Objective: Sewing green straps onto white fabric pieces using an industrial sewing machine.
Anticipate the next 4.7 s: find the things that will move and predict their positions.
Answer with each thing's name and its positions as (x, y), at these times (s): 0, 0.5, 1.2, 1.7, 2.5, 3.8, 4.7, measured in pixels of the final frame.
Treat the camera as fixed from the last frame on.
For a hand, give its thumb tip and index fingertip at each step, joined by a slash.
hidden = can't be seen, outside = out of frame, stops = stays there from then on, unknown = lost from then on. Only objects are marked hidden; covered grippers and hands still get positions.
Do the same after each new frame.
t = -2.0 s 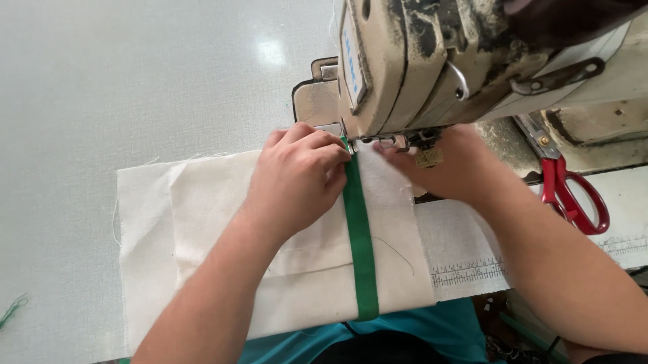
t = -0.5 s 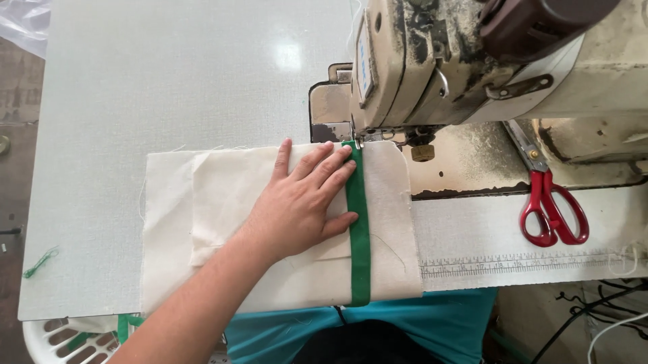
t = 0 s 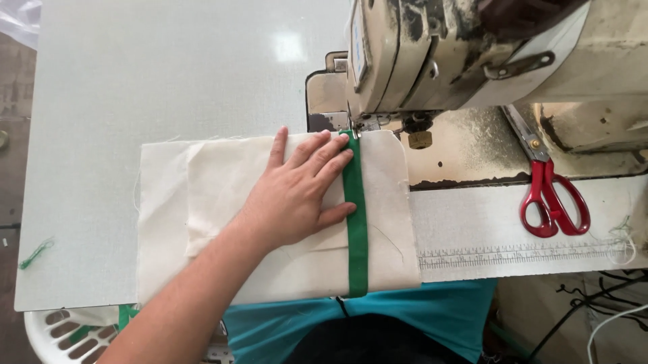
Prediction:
left hand: (356, 209)/(351, 154) (360, 217)/(353, 154) (359, 207)/(351, 144) (349, 247)/(337, 195) (379, 310)/(359, 289) (353, 210)/(348, 184) (364, 229)/(353, 165)

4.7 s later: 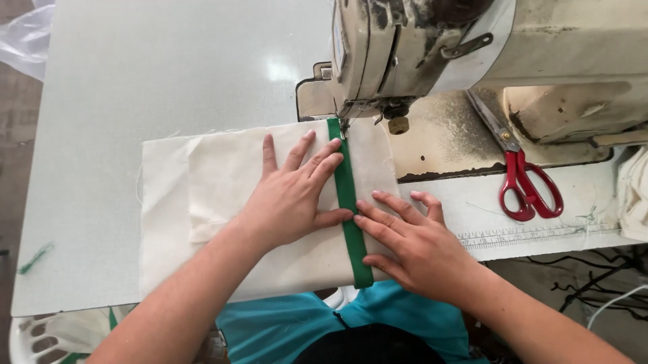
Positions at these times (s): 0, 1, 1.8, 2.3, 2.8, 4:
white fabric panel with pocket: (271, 220) (271, 210) (296, 193) (277, 195) stops
green strap: (348, 207) (345, 201) (373, 181) (350, 192) (346, 180) (347, 179)
red-handled scissors: (514, 156) (514, 156) (523, 159) (523, 174) (353, 223) (513, 169)
left hand: (352, 214)/(340, 157) (345, 183)/(337, 127) (338, 76)/(338, 72) (320, 68)/(303, 48) (278, 81)/(263, 55) (143, 220)/(118, 209)
right hand: (364, 257)/(356, 220) (355, 231)/(349, 184) (529, 190)/(539, 166) (530, 202)/(530, 204) (385, 235)/(367, 272) (512, 202)/(525, 199)

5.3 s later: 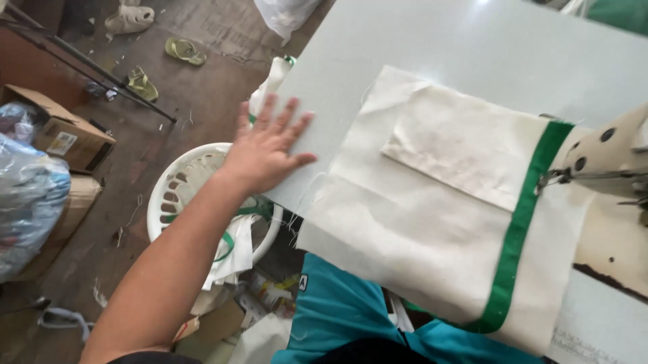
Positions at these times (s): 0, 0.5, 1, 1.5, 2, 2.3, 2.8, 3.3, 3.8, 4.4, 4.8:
white fabric panel with pocket: (446, 207) (446, 207) (456, 202) (446, 210) (447, 209) (458, 199) (430, 199) (427, 190) (441, 169) (447, 167) (446, 165)
green strap: (519, 227) (519, 227) (519, 227) (516, 278) (547, 294) (559, 258) (520, 240) (526, 227) (528, 217) (531, 221) (532, 221)
left hand: (319, 157)/(311, 116) (349, 80)/(328, 57) (390, 200)/(357, 141) (485, 340)/(463, 271) outside/(532, 311) (517, 224)/(536, 197) (511, 248)/(515, 210) (513, 248)/(526, 198) (511, 237)/(531, 177) (471, 297)/(507, 226) (504, 267)/(522, 212)

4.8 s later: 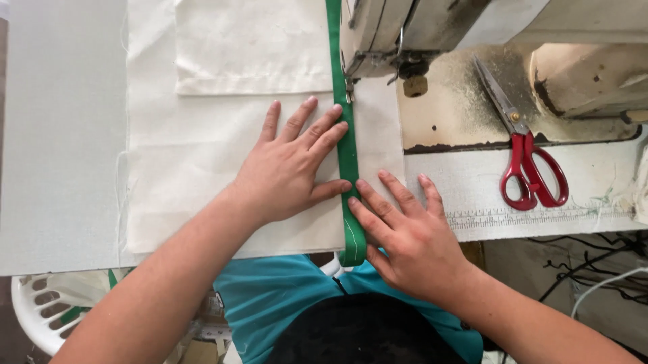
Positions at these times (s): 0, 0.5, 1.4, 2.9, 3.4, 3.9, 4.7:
white fabric panel with pocket: (263, 111) (263, 98) (266, 87) (255, 96) (246, 111) (261, 92) (265, 101)
green strap: (346, 131) (346, 119) (352, 112) (353, 142) (353, 142) (353, 142) (348, 149)
metal ruler: hidden hidden hidden outside outside outside (338, 279)
left hand: (351, 187)/(343, 124) (354, 163)/(340, 103) outside (227, 179)/(160, 124) (223, 189)/(155, 141) (225, 188)/(159, 140) (341, 228)/(329, 168)
right hand: (364, 242)/(351, 203) (363, 236)/(352, 191) (369, 237)/(352, 200) (469, 263)/(477, 214) outside (635, 315)/(597, 311) (363, 274)/(361, 250)

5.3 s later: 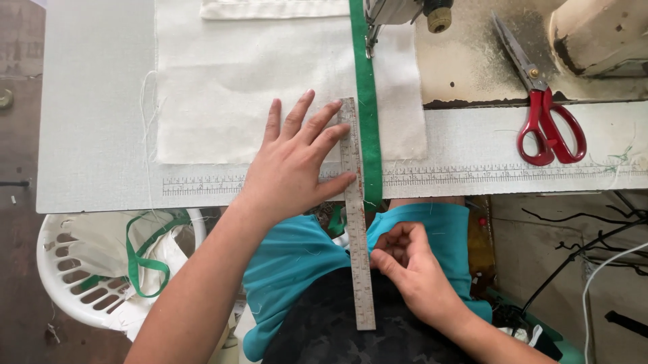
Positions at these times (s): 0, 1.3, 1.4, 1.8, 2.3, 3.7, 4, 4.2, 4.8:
green strap: (368, 101) (370, 107) (370, 107) (371, 104) (370, 106) (365, 89) stops
orange tailor's chalk: hidden hidden hidden hidden hidden hidden hidden (603, 53) (361, 96)
left hand: (358, 177)/(348, 128) (365, 185)/(354, 124) (365, 186)/(355, 124) (367, 185)/(368, 143) (365, 181)/(368, 151) (361, 186)/(365, 157) stops
right hand: (374, 253)/(380, 239) (377, 228)/(373, 226) (377, 230)/(373, 228) (374, 233)/(372, 232) (375, 236)/(373, 234) unknown

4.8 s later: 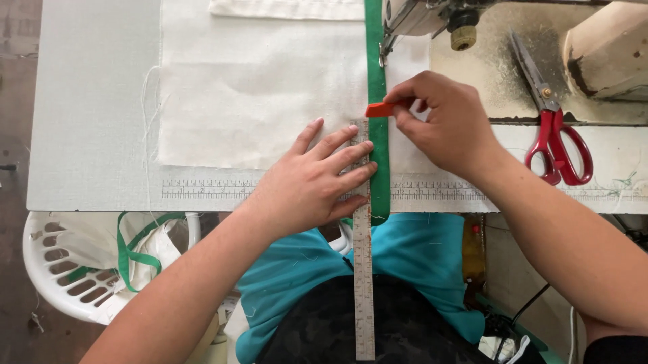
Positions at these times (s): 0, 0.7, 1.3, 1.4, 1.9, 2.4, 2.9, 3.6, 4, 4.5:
white fabric panel with pocket: (294, 53) (294, 53) (294, 53) (294, 53) (294, 53) (308, 39) (307, 35) (303, 37) (303, 36) (299, 30)
green strap: (377, 99) (378, 97) (389, 107) (389, 107) (389, 107) (388, 86) (387, 81) (380, 83) (381, 75) (381, 68)
metal ruler: (362, 241) (362, 240) (365, 237) (367, 233) outside hidden hidden hidden hidden hidden
orange tailor's chalk: (381, 109) (387, 115) outside outside outside hidden hidden hidden hidden hidden
left hand: (369, 196)/(373, 169) (368, 197)/(373, 169) (368, 198)/(375, 160) (368, 200)/(374, 157) (358, 182)/(366, 146) (360, 176)/(373, 160) (369, 170)/(381, 143) (386, 150)/(355, 155) (385, 148)/(376, 106) (384, 148)/(375, 101)
right hand: (396, 108)/(387, 101) (401, 115)/(393, 109) outside (516, 249)/(492, 237) outside outside/(642, 170) (400, 189)/(392, 161) (403, 193)/(389, 164) (406, 195)/(390, 165) (407, 186)/(390, 156)

